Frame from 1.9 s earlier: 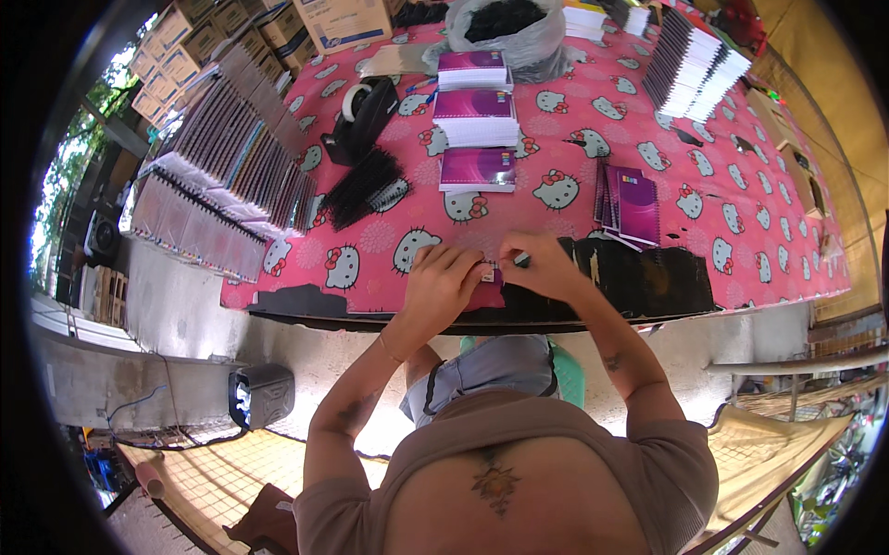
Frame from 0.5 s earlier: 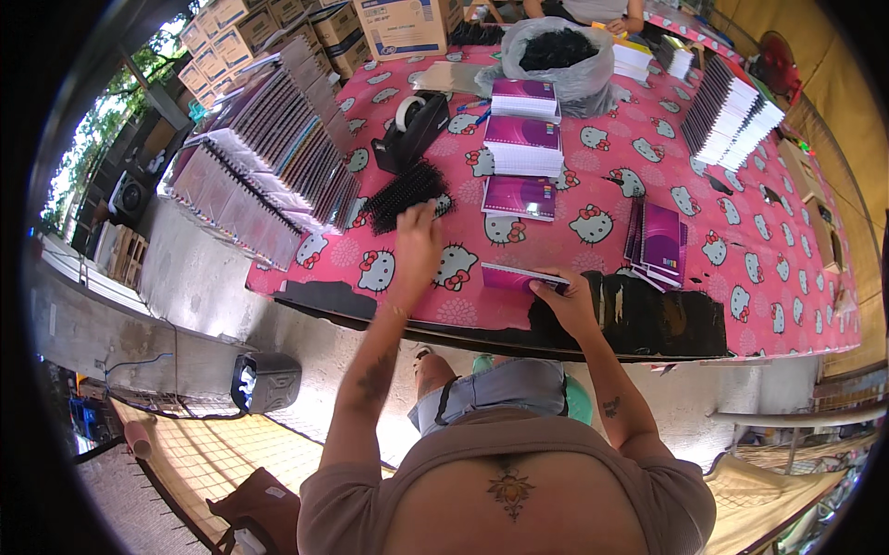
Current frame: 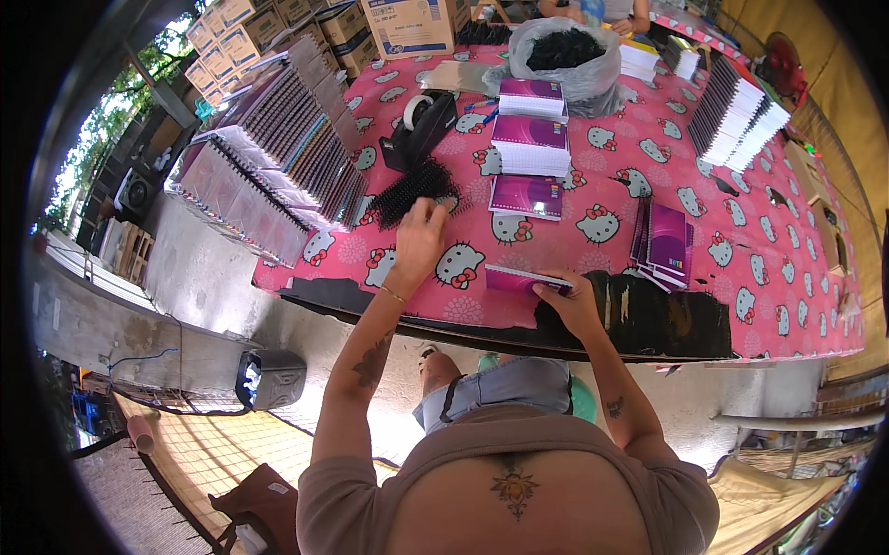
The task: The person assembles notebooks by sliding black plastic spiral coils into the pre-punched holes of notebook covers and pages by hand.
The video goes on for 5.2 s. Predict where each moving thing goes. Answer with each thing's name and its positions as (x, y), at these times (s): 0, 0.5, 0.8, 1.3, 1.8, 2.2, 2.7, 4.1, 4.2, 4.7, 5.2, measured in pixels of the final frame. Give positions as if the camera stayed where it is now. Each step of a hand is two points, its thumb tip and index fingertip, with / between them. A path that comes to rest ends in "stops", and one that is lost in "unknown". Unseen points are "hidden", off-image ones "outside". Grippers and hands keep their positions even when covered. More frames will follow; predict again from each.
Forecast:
black spiral coil: (424, 212) (461, 279) (461, 276) (465, 275) (461, 271) (462, 260) (469, 256) (495, 270) (504, 268) (509, 270) (507, 279)
left hand: (448, 221)/(453, 202) (481, 277)/(480, 264) (480, 272)/(480, 258) (489, 279)/(490, 266) (483, 274)/(488, 268) (495, 281)/(490, 247) (497, 290)/(489, 242) (543, 301)/(523, 239) (547, 329)/(530, 270) (535, 346)/(525, 293) (533, 298)/(534, 277)
right hand: (536, 287)/(536, 274) (539, 288)/(539, 274) (537, 288)/(537, 275) (539, 293)/(537, 281) (539, 294)/(536, 283) (538, 291)/(537, 280) (537, 288)/(536, 277) (519, 295)/(525, 273) (525, 289)/(528, 268) (524, 295)/(521, 282) (520, 300)/(517, 284)

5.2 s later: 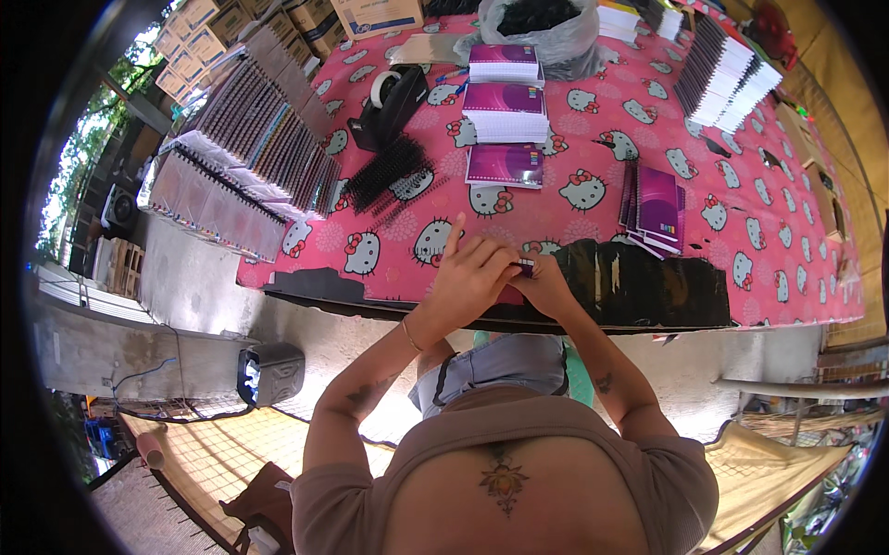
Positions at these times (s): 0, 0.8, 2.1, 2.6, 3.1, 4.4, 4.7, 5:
purple notebook: (500, 265) (496, 268) (667, 203) stops
purple notebook: (504, 165) (504, 165) (520, 245) (523, 247) (525, 249) (518, 252) (505, 252) (511, 256)
black spiral coil: hidden hidden hidden (403, 191) (451, 247) (458, 218) (454, 223) (453, 224)
left hand: (515, 273)/(515, 251) (514, 272)/(515, 253) (492, 237)/(480, 206) (429, 193)/(433, 179) (469, 242)/(469, 228) (499, 265)/(474, 216) (469, 244)/(465, 230) (498, 282)/(467, 225)
right hand: (503, 276)/(499, 259) (532, 267)/(530, 257) (531, 253)/(534, 232) (536, 257)/(531, 239) (537, 255)/(533, 238) (527, 255)/(524, 239) stops

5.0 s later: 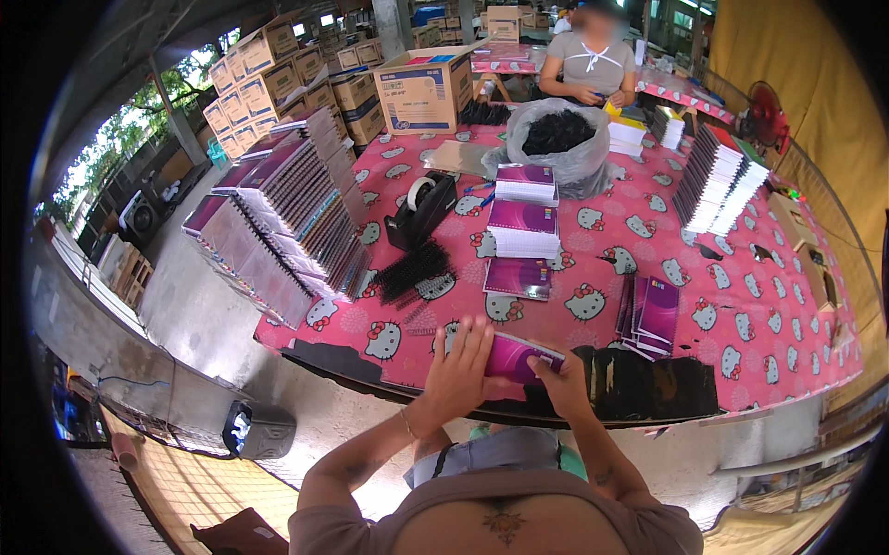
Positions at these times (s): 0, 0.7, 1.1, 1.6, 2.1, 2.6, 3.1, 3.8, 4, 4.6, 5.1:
purple notebook: (520, 358) (507, 370) (507, 353) (501, 350) (509, 355) (511, 360) (506, 359) (668, 296) (663, 300) stops
purple notebook: (518, 277) (518, 277) (518, 277) (518, 277) (518, 277) (518, 277) (518, 277) (523, 274) (522, 274) (523, 352) (517, 349)
black spiral coil: (472, 326) (477, 339) (489, 329) (497, 339) (498, 347) (495, 349) (489, 346) hidden hidden hidden hidden
black spiral coil: hidden hidden hidden hidden hidden hidden hidden hidden hidden (435, 292) (465, 339)
left hand: (506, 379)/(485, 328) (510, 353)/(479, 294) (525, 402)/(506, 344) (531, 394)/(518, 339) (516, 361)/(517, 333) (523, 358)/(524, 345) (521, 365)/(522, 352) (516, 295)/(519, 281) (511, 298)/(521, 280) (456, 292)/(450, 275) (483, 346)/(477, 321)
right hand: (530, 360)/(528, 345) (513, 367)/(510, 348) (513, 360)/(507, 351) (511, 361)/(505, 348) (509, 364)/(509, 348) (513, 372)/(512, 353) (541, 367)/(539, 360) (643, 330)/(653, 304) (617, 329)/(644, 295) (531, 359)/(537, 350) (524, 357)/(524, 342)

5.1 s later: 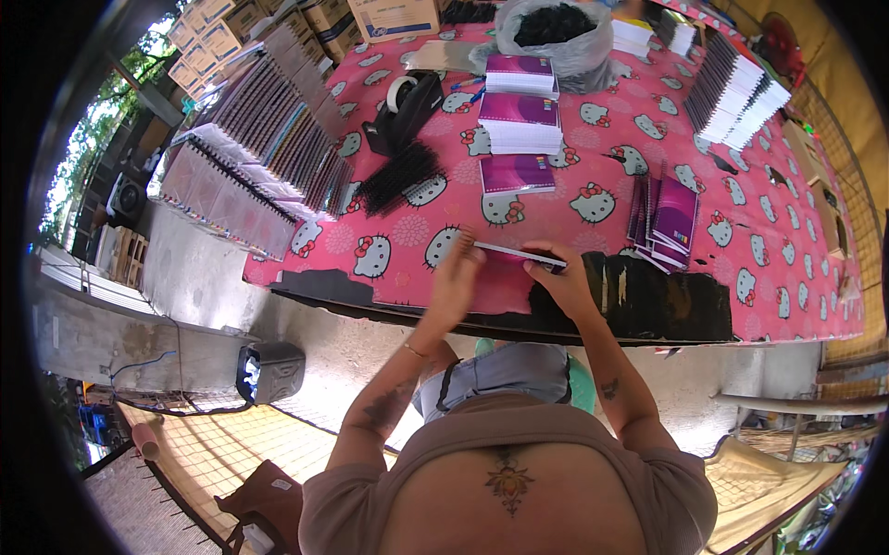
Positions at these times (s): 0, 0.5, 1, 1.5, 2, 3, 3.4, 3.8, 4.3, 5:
purple notebook: (518, 255) (521, 259) (521, 259) (519, 268) (520, 270) (523, 270) (512, 269) (510, 271) (520, 273) (581, 242)
black spiral coil: (460, 247) (454, 254) (455, 248) (458, 241) (463, 243) (497, 253) (503, 257) (498, 264) (506, 265) (582, 229)
left hand: (480, 253)/(472, 226) (466, 256)/(465, 243) (464, 246)/(464, 241) (493, 259)/(478, 220) (485, 268)/(479, 231) (530, 295)/(503, 229) (537, 307)/(517, 245) (545, 320)/(529, 258) (534, 279)/(535, 264) (560, 253)/(561, 235)
right hand: (527, 265)/(526, 247) (527, 267)/(523, 251) (528, 266)/(524, 251) (523, 271)/(520, 257) (527, 272)/(523, 257) (521, 273)/(516, 256) (518, 277)/(513, 256) (518, 285)/(513, 265) (554, 278)/(549, 265) (579, 260)/(598, 229)

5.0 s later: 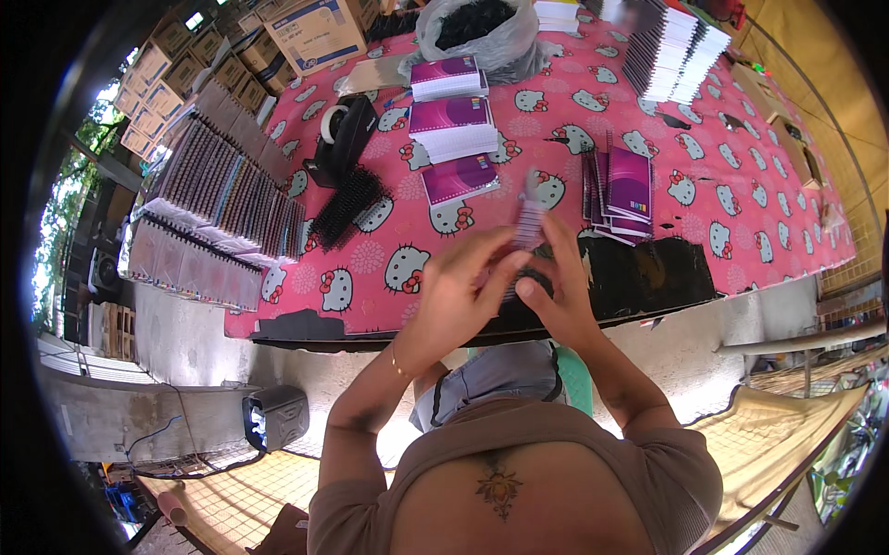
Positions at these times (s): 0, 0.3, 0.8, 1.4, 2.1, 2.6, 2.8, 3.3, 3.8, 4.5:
purple notebook: (525, 236) (641, 172) (635, 184) stops
purple notebook: (460, 179) (462, 175) (475, 311) (476, 271) stops
black spiral coil: hidden hidden hidden (374, 215) (404, 278) (408, 282) (407, 284) (408, 274) (407, 275) (441, 254)
left hand: (507, 252)/(505, 233) (469, 182)/(456, 159) (466, 323)/(473, 290) (396, 213)/(393, 205) (422, 277)/(426, 271) (419, 282)/(414, 268) (417, 280)/(416, 271) (426, 273)/(425, 263) (432, 279)/(425, 266) (479, 292)/(435, 244)
right hand: (531, 254)/(544, 218) (652, 183)/(664, 156) (497, 332)/(486, 296) (491, 276)/(495, 256) (486, 279)/(481, 265) (487, 276)/(484, 264) (487, 277)/(485, 265) (490, 277)/(487, 265) (488, 284)/(479, 268) (487, 274)/(481, 261)

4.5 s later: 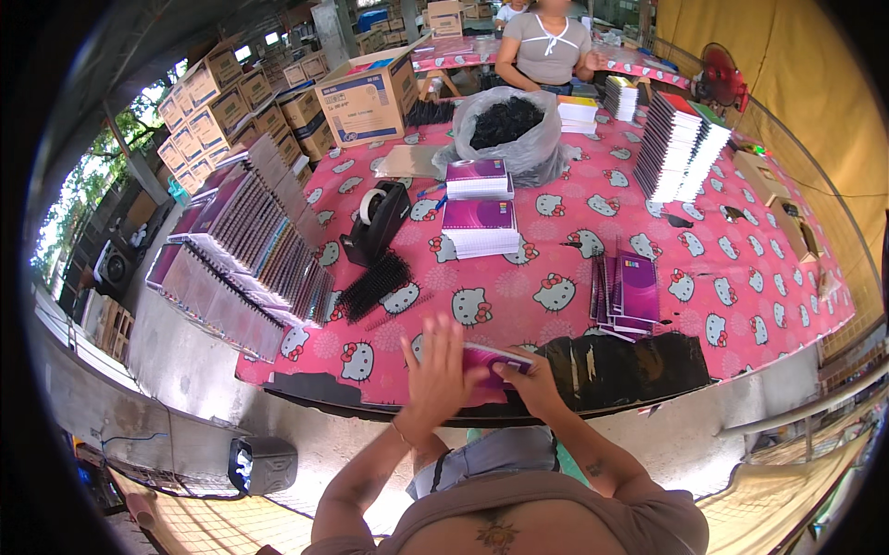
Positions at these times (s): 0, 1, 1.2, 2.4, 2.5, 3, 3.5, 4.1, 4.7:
purple notebook: (490, 365) (494, 356) (489, 360) (495, 368) (489, 369) (486, 372) (635, 266) (632, 281) (632, 281)
purple notebook: (479, 215) (479, 215) (479, 215) (479, 215) (479, 215) (479, 215) (473, 215) (513, 349) (504, 354)
black spiral coil: (458, 344) (489, 346) (482, 352) (480, 361) (477, 363) (480, 363) hidden hidden hidden
left hand: (489, 380)/(454, 334) (515, 394)/(489, 344) (512, 393)/(488, 342) (505, 376)/(502, 359) (503, 374)/(503, 362) (502, 379)/(504, 364) (480, 237)/(483, 220) (489, 350)/(500, 323) (422, 310)/(416, 288)
right hand: (498, 365)/(494, 353) (502, 365)/(495, 348) (498, 371)/(491, 351) (504, 381)/(498, 360) (517, 376)/(510, 358) (522, 368)/(523, 359) (630, 309)/(635, 286) (519, 349)/(527, 331) (515, 360)/(511, 347)

